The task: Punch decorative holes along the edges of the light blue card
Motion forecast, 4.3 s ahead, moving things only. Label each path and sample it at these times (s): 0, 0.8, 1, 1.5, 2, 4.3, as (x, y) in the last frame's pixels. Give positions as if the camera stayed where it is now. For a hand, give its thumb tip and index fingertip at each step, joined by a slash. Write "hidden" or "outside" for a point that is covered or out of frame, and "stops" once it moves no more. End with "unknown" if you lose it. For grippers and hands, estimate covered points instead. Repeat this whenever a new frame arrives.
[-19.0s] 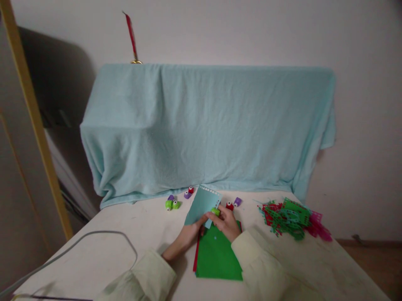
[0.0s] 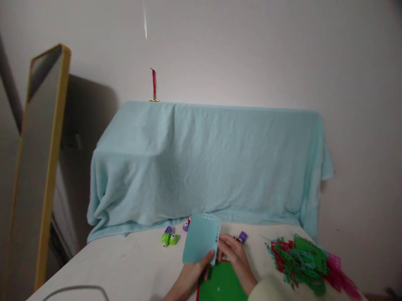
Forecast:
right hand: (220, 243)/(216, 243) (218, 245)/(218, 252) (218, 245)/(218, 250) (217, 248)/(218, 250) (220, 244)/(220, 248) (244, 272)/(236, 252)

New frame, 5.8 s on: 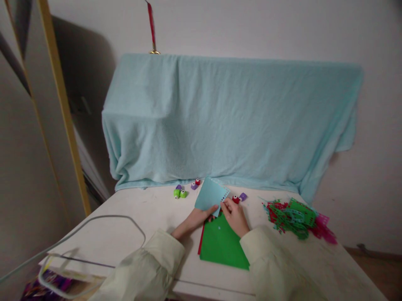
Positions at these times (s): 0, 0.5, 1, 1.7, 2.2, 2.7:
light blue card: (212, 196) (210, 196) (210, 196) (209, 195) (185, 186) (188, 186)
left hand: (216, 206)/(214, 214) (218, 207)/(215, 214) (218, 208)/(214, 215) (216, 205)/(213, 215) (197, 191)/(199, 197) (199, 194)/(201, 200)
right hand: (223, 204)/(222, 209) (223, 204)/(222, 206) (226, 203)/(222, 205) (224, 205)/(221, 201) (228, 203)/(225, 199) (229, 205)/(227, 197)

